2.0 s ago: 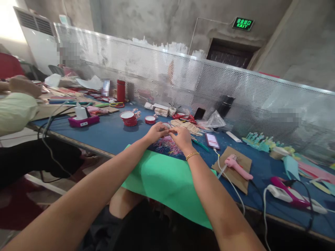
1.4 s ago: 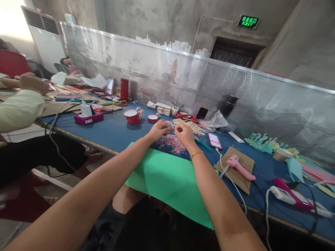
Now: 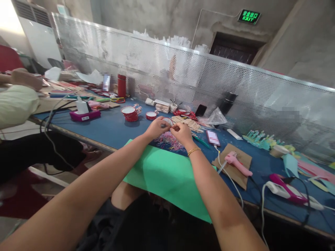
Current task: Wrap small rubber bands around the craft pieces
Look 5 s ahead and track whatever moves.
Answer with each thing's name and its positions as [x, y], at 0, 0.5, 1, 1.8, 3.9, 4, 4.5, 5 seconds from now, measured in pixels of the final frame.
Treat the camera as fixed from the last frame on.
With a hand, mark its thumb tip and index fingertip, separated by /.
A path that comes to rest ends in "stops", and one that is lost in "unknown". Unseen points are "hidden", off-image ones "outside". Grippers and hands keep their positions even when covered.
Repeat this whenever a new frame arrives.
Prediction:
round red and white craft piece: [167, 123] [165, 122] [165, 121] [167, 124] hidden [173, 123] [173, 124] [177, 122]
left hand: [170, 128]/[170, 128] [168, 126]/[169, 126] [169, 125]/[169, 126] [169, 122]/[165, 126] [153, 137]/[152, 137] [152, 135]/[153, 136] [158, 134]/[158, 134] [168, 126]/[166, 126]
right hand: [171, 129]/[172, 130] [173, 128]/[174, 130] [176, 123]/[177, 126] [173, 125]/[174, 127] unknown

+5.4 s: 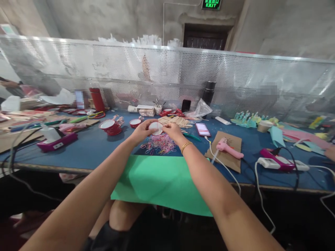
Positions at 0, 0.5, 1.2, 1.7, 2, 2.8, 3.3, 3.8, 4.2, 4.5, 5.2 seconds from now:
round red and white craft piece: [155, 128] [141, 127] [146, 130] [145, 131] [146, 132] [156, 126] [153, 126] [154, 127] [154, 128] [157, 131] [157, 132]
small rubber band: hidden hidden hidden hidden [158, 135] [161, 129] [157, 131] [158, 129] [160, 126] hidden hidden
left hand: [157, 129]/[156, 120] [141, 129]/[140, 121] [146, 131]/[147, 123] [144, 132]/[147, 124] [145, 133]/[147, 123] [160, 133]/[160, 129] [155, 131]/[155, 132] [157, 131]/[154, 130] [155, 131]/[151, 122] [157, 129]/[155, 125] [156, 132]/[154, 129]
right hand: [161, 128]/[161, 130] [154, 148]/[153, 138] [159, 134]/[157, 130] [157, 142]/[154, 140] [162, 138]/[156, 136] [162, 130]/[162, 131] [156, 133]/[158, 134] [157, 129]/[157, 119] [155, 138]/[160, 119] [155, 141]/[157, 122] [150, 143]/[155, 126]

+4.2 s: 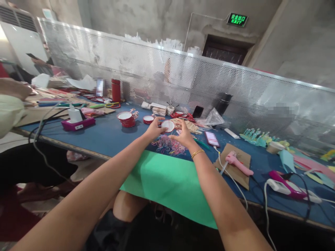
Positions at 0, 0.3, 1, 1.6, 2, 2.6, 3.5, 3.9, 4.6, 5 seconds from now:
left hand: [169, 129]/[165, 119] [171, 128]/[170, 124] [171, 130]/[169, 127] [172, 129]/[168, 129] [172, 129]/[168, 129] [170, 128]/[164, 126] [173, 135]/[172, 124] stops
right hand: [168, 136]/[175, 118] [167, 139]/[172, 121] [164, 140]/[170, 124] [164, 139]/[170, 123] [165, 135]/[170, 123] [173, 125]/[173, 123] [176, 128]/[174, 123] [177, 128]/[174, 123] [178, 129]/[175, 123] [176, 126]/[174, 125]

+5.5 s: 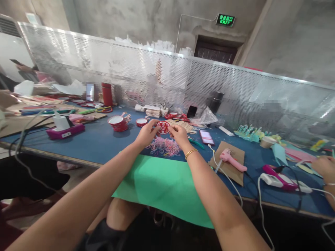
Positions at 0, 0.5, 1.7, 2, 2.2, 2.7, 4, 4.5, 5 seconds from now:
round red and white craft piece: [163, 128] [162, 130] [165, 130] [161, 130] [156, 127] [154, 128] [168, 127] [164, 128] [165, 127]
left hand: [161, 127]/[161, 125] [159, 126]/[161, 126] [164, 132]/[162, 125] [163, 130]/[158, 131] [158, 128]/[152, 129] [156, 128]/[151, 126] [173, 133]/[169, 132] [166, 133]/[163, 133] [168, 131]/[167, 131]
right hand: [167, 127]/[168, 130] [166, 129]/[166, 131] [169, 129]/[169, 126] [171, 128]/[169, 125] [170, 134]/[168, 134] [176, 138]/[172, 138] [172, 132]/[170, 132] [176, 129]/[175, 131] [171, 132]/[170, 133]

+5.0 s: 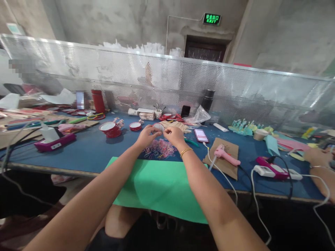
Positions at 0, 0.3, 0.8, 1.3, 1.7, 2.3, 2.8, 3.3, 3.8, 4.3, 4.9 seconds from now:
round red and white craft piece: [159, 128] [158, 128] [158, 130] [155, 129] [157, 129] [159, 135] [159, 134] [156, 129] [150, 126] [151, 127] [158, 130]
left hand: [161, 133]/[161, 132] [159, 132]/[158, 135] [160, 134]/[159, 137] [159, 132]/[155, 136] [157, 132]/[154, 127] [161, 131]/[156, 134] [160, 129]/[158, 133] [156, 124]/[154, 129] [149, 123]/[148, 129] [150, 123]/[148, 129] [156, 128]/[156, 130]
right hand: [165, 132]/[164, 134] [162, 133]/[161, 135] [163, 135]/[161, 137] [158, 132]/[154, 130] [160, 132]/[166, 119] [154, 145]/[157, 128] [152, 144]/[158, 128] [152, 136]/[155, 131] [151, 138]/[151, 137] [154, 134]/[154, 136] [162, 129]/[160, 127]

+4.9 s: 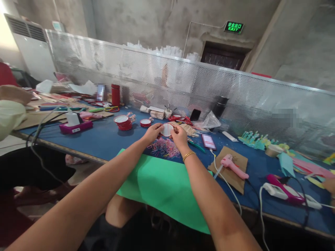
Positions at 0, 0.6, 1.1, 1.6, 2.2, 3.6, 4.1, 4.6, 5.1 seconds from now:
round red and white craft piece: [167, 130] [165, 132] [165, 132] [164, 132] [161, 134] stops
left hand: [165, 127]/[165, 129] [164, 126]/[164, 127] [163, 127]/[164, 127] [162, 121]/[161, 126] [160, 119]/[157, 128] [157, 117]/[158, 128] stops
right hand: [171, 129]/[169, 127] [169, 131]/[169, 131] [169, 131]/[169, 132] [168, 132]/[168, 132] [165, 135]/[165, 135] [165, 134]/[164, 131] stops

